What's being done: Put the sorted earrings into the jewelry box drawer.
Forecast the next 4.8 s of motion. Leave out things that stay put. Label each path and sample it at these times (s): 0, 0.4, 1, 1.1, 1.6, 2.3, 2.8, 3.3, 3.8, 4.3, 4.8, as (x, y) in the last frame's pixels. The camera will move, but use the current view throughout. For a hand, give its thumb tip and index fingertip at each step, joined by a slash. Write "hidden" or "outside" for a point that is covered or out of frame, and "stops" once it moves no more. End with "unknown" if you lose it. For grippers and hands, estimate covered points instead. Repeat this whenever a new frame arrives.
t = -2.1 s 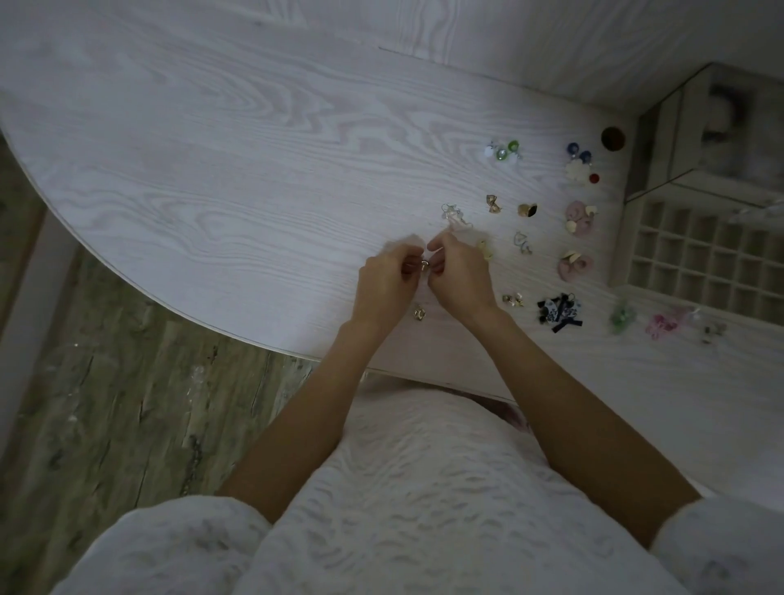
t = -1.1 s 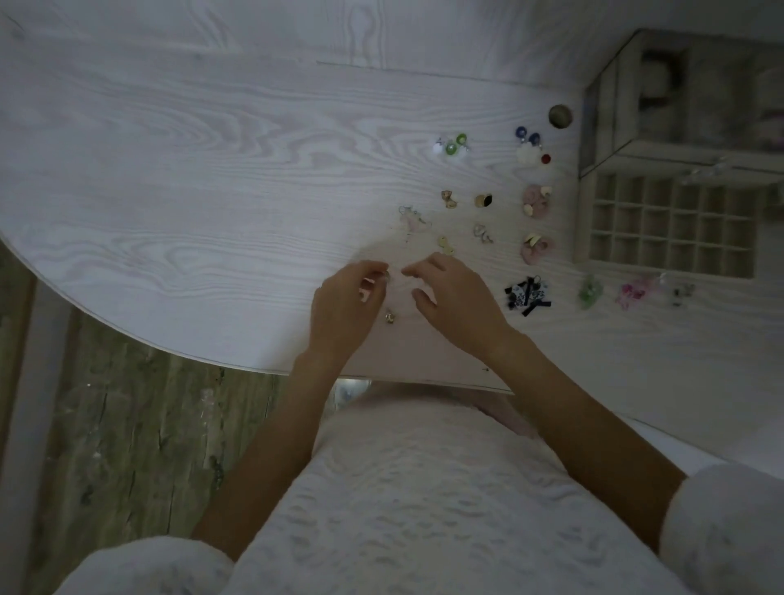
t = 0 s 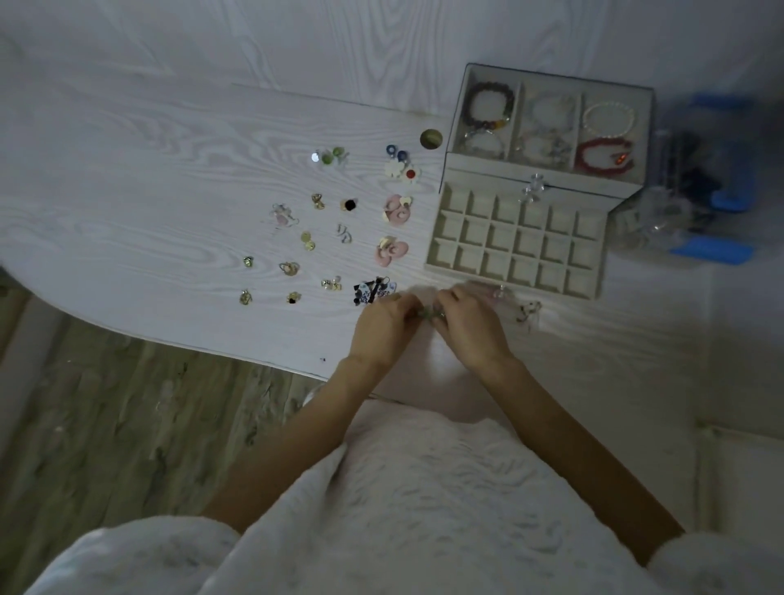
pair of green earrings: (426, 313) (427, 313) (430, 310) (430, 309) (451, 246) (446, 252) (435, 255) (442, 256) stops
pair of bright pink earrings: (475, 303) (475, 303) (475, 303) (475, 303) (475, 303) (475, 303) (475, 303) (475, 303) (476, 308) (463, 302) (476, 257)
left hand: (413, 317)/(415, 316) (415, 315)/(419, 312) (412, 309)/(420, 303) (408, 308)/(417, 300) (418, 262)/(419, 248) (435, 256)/(433, 251) (425, 264)/(430, 261) (464, 314)/(465, 300) (455, 317)/(464, 306) (456, 302)/(457, 299) (465, 257)/(462, 251)
right hand: (436, 314)/(440, 307) (443, 311)/(446, 307) (457, 323)/(449, 318) (453, 312)/(447, 307) (484, 244)/(485, 244) (466, 254)/(462, 252) (447, 249)/(446, 246) (526, 313)/(517, 304) (494, 316)/(490, 301) (507, 330)/(504, 322) (504, 284)/(504, 282)

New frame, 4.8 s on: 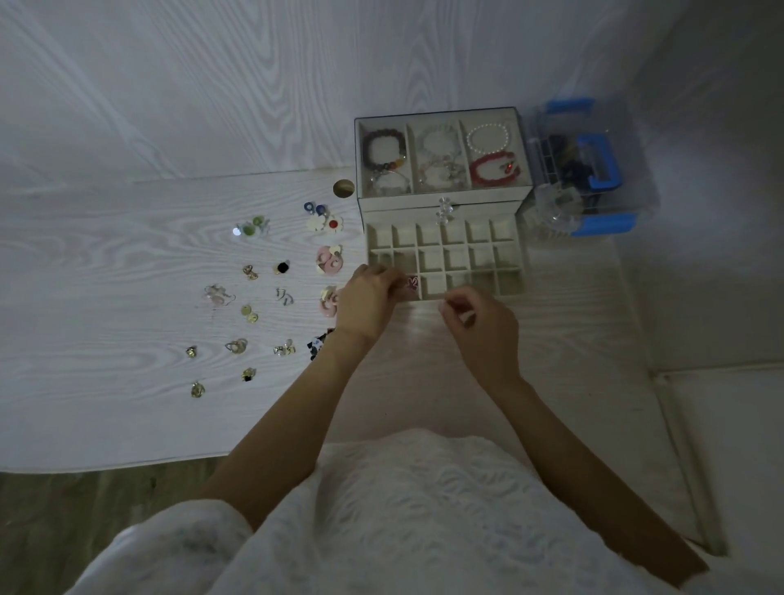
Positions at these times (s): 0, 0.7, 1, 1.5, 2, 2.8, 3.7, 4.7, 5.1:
pair of silver earrings with dark beads: (477, 319) (477, 319) (477, 319) (477, 319) (481, 326) (472, 335) (455, 282) (427, 289) (429, 288)
left hand: (404, 286)/(399, 282) (385, 302)/(387, 289) (387, 302)/(389, 290) (434, 318)/(435, 309) (469, 345)/(473, 326) (448, 347)/(452, 330) (432, 284)/(433, 284) (410, 305)/(422, 300) (402, 309)/(414, 302)
right hand: (444, 303)/(443, 300) (422, 284)/(420, 279) (418, 281)/(416, 272) (505, 338)/(499, 322) (499, 340)/(494, 326) (494, 342)/(491, 327) (470, 275)/(466, 274) (441, 283)/(435, 279) (442, 284)/(431, 288)

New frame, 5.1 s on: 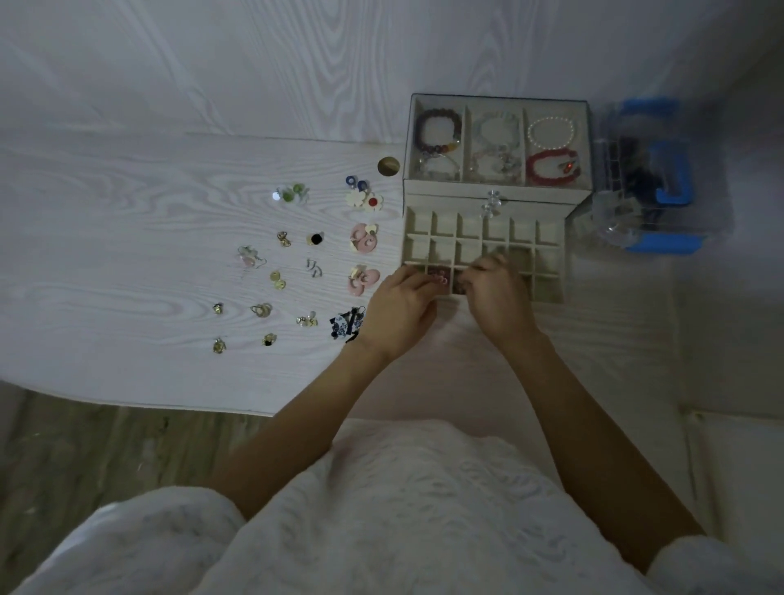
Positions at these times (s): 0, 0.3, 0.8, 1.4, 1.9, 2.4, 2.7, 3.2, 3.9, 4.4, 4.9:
black ribbon earring: (341, 324) (344, 324) (349, 323) (354, 322) (362, 327) (377, 343) (381, 337) (400, 232) (413, 248) stops
black ribbon earring: (355, 320) (362, 322) (373, 325) (387, 329) (400, 330) (404, 337) (413, 336) (440, 238) (431, 230) (412, 246) (414, 249)
left hand: (431, 300)/(443, 295) (396, 303)/(406, 295) (357, 322)/(362, 307) (351, 331)/(352, 310) (350, 333)/(352, 319) (359, 335)/(362, 328) (373, 330)/(377, 323) (407, 237)/(405, 231) (398, 253)/(411, 236) (403, 261)/(399, 242) (403, 262)/(397, 242)
right hand: (475, 280)/(463, 282) (483, 288)/(472, 277) (420, 317)/(408, 306) (390, 342)/(388, 337) (407, 338)/(395, 319) (416, 338)/(408, 334) (420, 326)/(417, 323) (442, 239)/(441, 229) (430, 231)/(429, 223) (420, 255)/(414, 250) (422, 268)/(416, 254)

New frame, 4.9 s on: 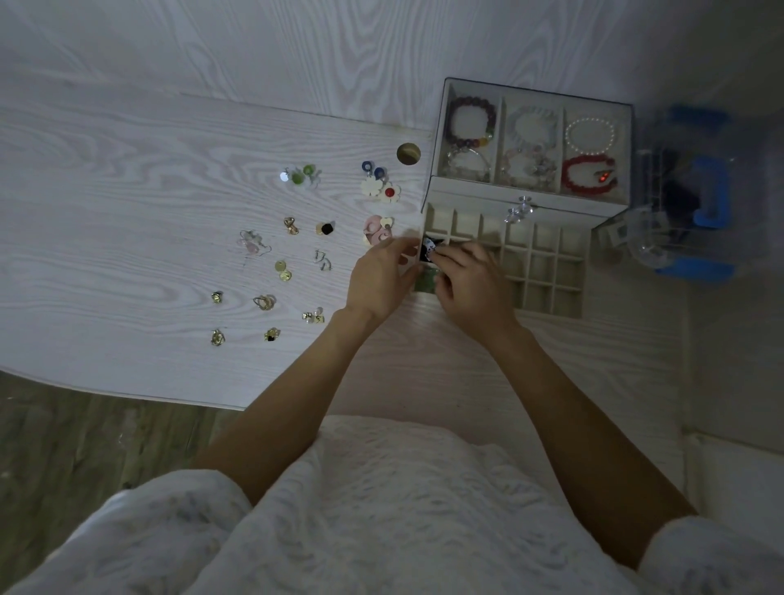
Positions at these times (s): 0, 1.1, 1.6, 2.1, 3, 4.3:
pair of pale pink and gold round earrings: (379, 229) (379, 229) (382, 232) (457, 250) stops
left hand: (420, 263)/(415, 240) (349, 248)/(349, 224) (371, 237)/(374, 224) (380, 232)/(385, 222) (445, 265)/(455, 252) (365, 279)/(361, 267)
right hand: (441, 272)/(434, 255) (402, 250)/(402, 228) (389, 233)/(387, 221) (453, 246)/(451, 246) (476, 264)/(468, 245) (384, 274)/(390, 271)

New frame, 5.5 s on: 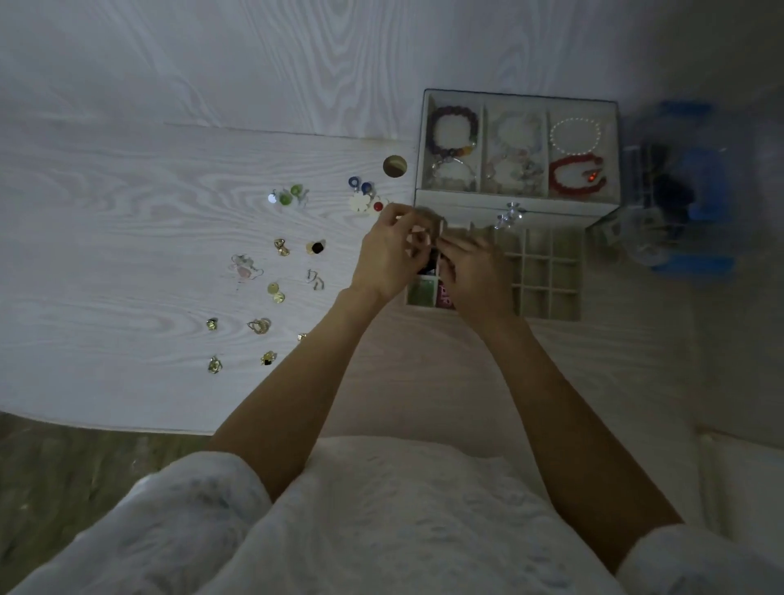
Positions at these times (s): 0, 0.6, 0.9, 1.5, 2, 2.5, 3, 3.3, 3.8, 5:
pair of pale pink hoop earrings: (420, 238) (434, 229) stops
white flower earring with blue bead: (358, 195) (358, 195) (358, 195) (352, 183) (344, 199) (438, 240) (453, 233) hidden hidden (454, 233)
red-centered flower earring with blue bead: (374, 199) (374, 199) (374, 199) (367, 212) (361, 223) (472, 254) (474, 238) (459, 230) hidden hidden
left hand: (423, 248)/(428, 227) (415, 239)/(428, 226) (405, 253)/(423, 237) (358, 211)/(343, 166) (346, 201)/(351, 193) (432, 241)/(438, 227) (446, 242)/(448, 220) (431, 250)/(434, 232) (429, 251)/(435, 245) (432, 250)/(438, 251)
right hand: (446, 256)/(437, 242) (444, 257)/(439, 235) (429, 261)/(431, 231) (373, 209)/(358, 168) (367, 222)/(364, 211) (461, 257)/(467, 250) (469, 244)/(473, 231) (463, 242)/(460, 219) (454, 251)/(450, 236) (462, 249)/(457, 238)

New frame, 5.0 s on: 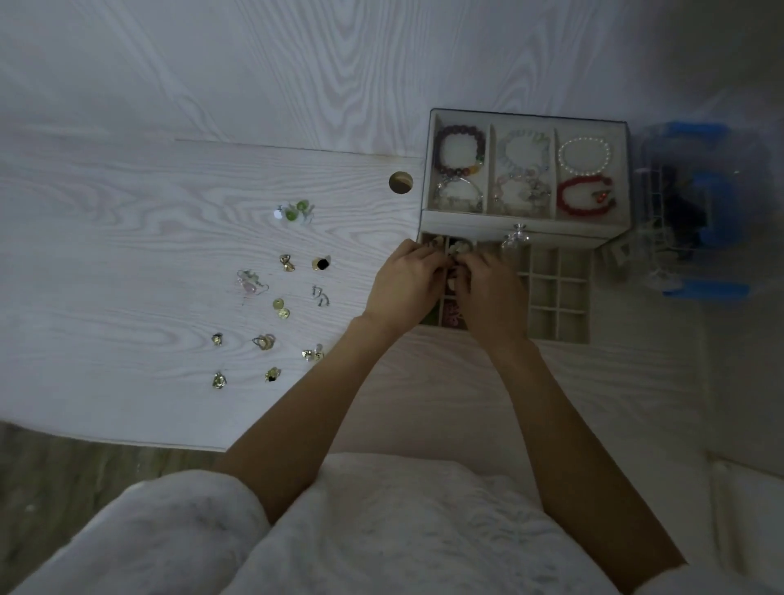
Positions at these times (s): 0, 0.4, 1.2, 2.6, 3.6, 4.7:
pair of gold and pearl earrings: (312, 355) (315, 355) (321, 356) (464, 322) (484, 290) (484, 290)
gold and black earring: (272, 374) hidden hidden (356, 367) (491, 256) (480, 263)
left hand: (436, 270)/(443, 270) (306, 336)/(307, 322) (307, 353)/(312, 352) (361, 370)/(367, 364) (482, 262)/(495, 249) (283, 318)/(271, 292)
right hand: (467, 268)/(462, 257) (385, 328)/(375, 321) (323, 357)/(315, 344) (456, 324)/(452, 319) (505, 312)/(499, 292) (328, 297)/(310, 290)

